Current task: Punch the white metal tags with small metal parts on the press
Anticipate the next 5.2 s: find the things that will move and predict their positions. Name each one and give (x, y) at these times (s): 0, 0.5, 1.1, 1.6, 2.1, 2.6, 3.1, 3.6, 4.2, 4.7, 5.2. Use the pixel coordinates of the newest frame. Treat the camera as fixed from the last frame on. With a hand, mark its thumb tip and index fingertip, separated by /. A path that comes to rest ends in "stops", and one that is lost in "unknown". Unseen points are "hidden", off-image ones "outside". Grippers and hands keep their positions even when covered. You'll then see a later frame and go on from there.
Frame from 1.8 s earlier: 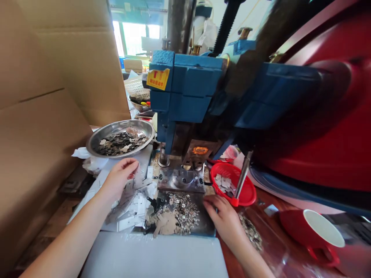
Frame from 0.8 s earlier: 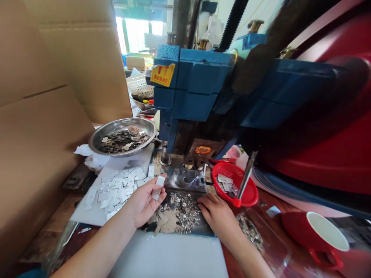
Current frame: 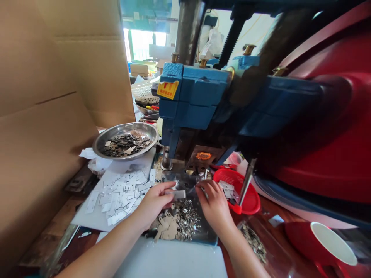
white metal tag: (178, 194) (185, 181) (190, 178) (188, 178) stops
left hand: (173, 196)/(176, 184) (180, 178)/(183, 176) (182, 174)/(184, 172) (183, 174)/(187, 168) (170, 228)/(173, 209) (170, 224)/(176, 206) (171, 231)/(178, 211) (159, 206)/(161, 203) (165, 201)/(165, 203) (172, 200)/(175, 201) (167, 195)/(169, 198)
right hand: (198, 187)/(195, 188) (195, 182)/(191, 176) (195, 176)/(195, 176) (193, 173)/(191, 172) (209, 201)/(205, 199) (205, 209)/(201, 206) (184, 224)/(179, 218) (186, 222)/(182, 217) (187, 220)/(183, 217) (197, 215)/(193, 213) (207, 198)/(204, 194)

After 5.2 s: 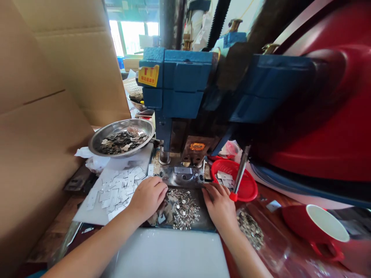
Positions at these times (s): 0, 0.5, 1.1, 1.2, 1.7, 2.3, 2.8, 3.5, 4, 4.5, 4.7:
white metal tag: (183, 170) (183, 170) (183, 170) (183, 170) (183, 170) (183, 170) (183, 170) (183, 170) (193, 170) hidden hidden
small flat metal part: hidden (171, 191) (170, 180) (170, 178) (183, 167) (184, 167) hidden hidden hidden hidden hidden
left hand: (165, 188)/(167, 191) (166, 193)/(169, 191) (164, 187)/(171, 186) (167, 182)/(172, 179) (181, 166)/(183, 166) (180, 167)/(182, 165) (176, 165)/(177, 160) (142, 189)/(146, 184) (143, 179)/(146, 177) (146, 180)/(148, 177) (150, 182)/(153, 182)
right hand: (204, 188)/(201, 185) (196, 175)/(194, 176) (184, 177)/(183, 170) (186, 176)/(185, 169) (191, 175)/(187, 169) (187, 176)/(184, 169) (202, 178)/(199, 171) (234, 190)/(218, 182) (204, 167)/(205, 169) (196, 197)/(193, 199) (197, 195)/(194, 199)

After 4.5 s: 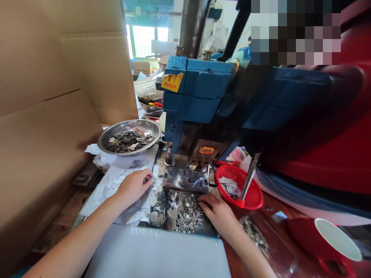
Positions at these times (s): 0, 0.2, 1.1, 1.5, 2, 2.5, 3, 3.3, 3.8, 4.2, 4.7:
white metal tag: (148, 180) (153, 183) (188, 173) stops
small flat metal part: hidden hidden hidden hidden hidden hidden (175, 189) (178, 182) (184, 169) (186, 170) (189, 171)
left hand: (151, 180)/(154, 177) (155, 182)/(159, 182) (184, 171)/(187, 170) (184, 170)/(189, 165) (176, 199)/(179, 192) (176, 199)/(177, 200) (172, 189)/(176, 185) (174, 181)/(177, 179) (181, 168)/(183, 168) (182, 168)/(185, 167) (185, 169)/(187, 169)
right hand: (201, 201)/(197, 202) (202, 199)/(198, 202) (194, 175)/(192, 172) (193, 170)/(190, 166) (207, 188)/(204, 185) (205, 192)/(202, 187) (208, 188)/(204, 187) (193, 171)/(191, 172) (188, 181)/(187, 172) (188, 180)/(187, 172) (193, 182)/(191, 173)

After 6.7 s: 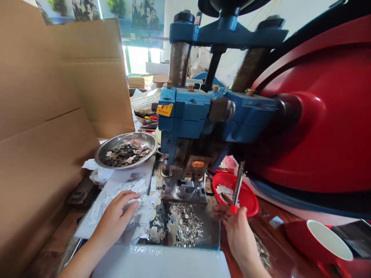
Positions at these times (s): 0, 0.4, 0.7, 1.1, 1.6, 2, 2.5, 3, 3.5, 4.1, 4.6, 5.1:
white metal tag: (187, 189) (206, 184) (224, 180) hidden hidden hidden hidden hidden hidden hidden hidden hidden
white metal tag: hidden hidden hidden hidden hidden hidden (146, 208) (179, 211) (187, 184) (185, 183) stops
left hand: (135, 202)/(140, 197) (147, 200)/(150, 200) (156, 199)/(157, 197) (149, 209)/(149, 203) (145, 211)/(148, 203) (145, 211)/(149, 203) (143, 209)/(143, 209) (168, 214)/(173, 199) (183, 185)/(183, 184) (178, 180)/(181, 173) (174, 219)/(174, 213) (168, 208)/(169, 212)
right hand: (234, 205)/(220, 197) (191, 182)/(192, 182) (231, 189)/(231, 183) (199, 214)/(194, 216) (198, 199)/(195, 202) (187, 179)/(187, 182) (195, 189)/(192, 189) (188, 212)/(182, 209) (192, 186)/(190, 184) (193, 181)/(192, 177) (205, 203)/(202, 202) (200, 201)/(199, 201)

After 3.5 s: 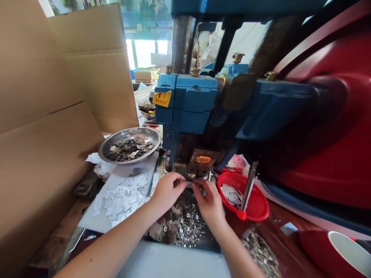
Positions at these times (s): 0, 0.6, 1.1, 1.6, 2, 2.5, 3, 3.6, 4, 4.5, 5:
small flat metal part: hidden hidden hidden hidden hidden hidden (178, 187) (180, 183) (185, 179) (187, 179) (188, 180)
left hand: (185, 184)/(186, 183) (181, 178)/(185, 171) (175, 218)/(175, 211) (169, 206)/(170, 210) (171, 207)/(177, 208) (172, 207)/(179, 200) (173, 187)/(177, 185) (175, 180)/(178, 178) (181, 178)/(183, 177) (182, 178)/(184, 177) (184, 177)/(185, 177)
right hand: (195, 185)/(193, 183) (197, 181)/(196, 176) (209, 204)/(206, 203) (203, 201)/(202, 201) (208, 202)/(205, 201) (192, 179)/(191, 180) (190, 186)/(187, 180) (190, 181)/(190, 182) (190, 193)/(190, 182) (192, 190)/(189, 182) (193, 189)/(190, 181)

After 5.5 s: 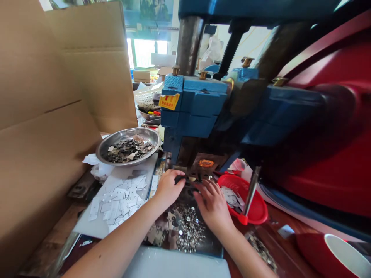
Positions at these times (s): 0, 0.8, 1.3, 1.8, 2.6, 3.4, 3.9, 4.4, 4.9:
white metal tag: (186, 186) (186, 186) (214, 187) hidden hidden hidden hidden hidden hidden
white metal tag: hidden hidden hidden hidden (156, 181) (170, 184) (181, 197) (187, 196) hidden
left hand: (181, 178)/(184, 175) (146, 181)/(151, 178) (154, 193)/(158, 191) (151, 187)/(154, 185) (154, 184)/(153, 182) (162, 180)/(166, 176) (174, 194)/(176, 192) (177, 197)/(182, 199) (185, 181)/(188, 177)
right hand: (198, 191)/(195, 185) (220, 199)/(214, 194) (224, 188)/(223, 188) (221, 205)/(219, 201) (201, 217)/(195, 217) (194, 187)/(188, 183) (192, 194)/(189, 189) (195, 206)/(188, 202) (196, 182)/(194, 180)

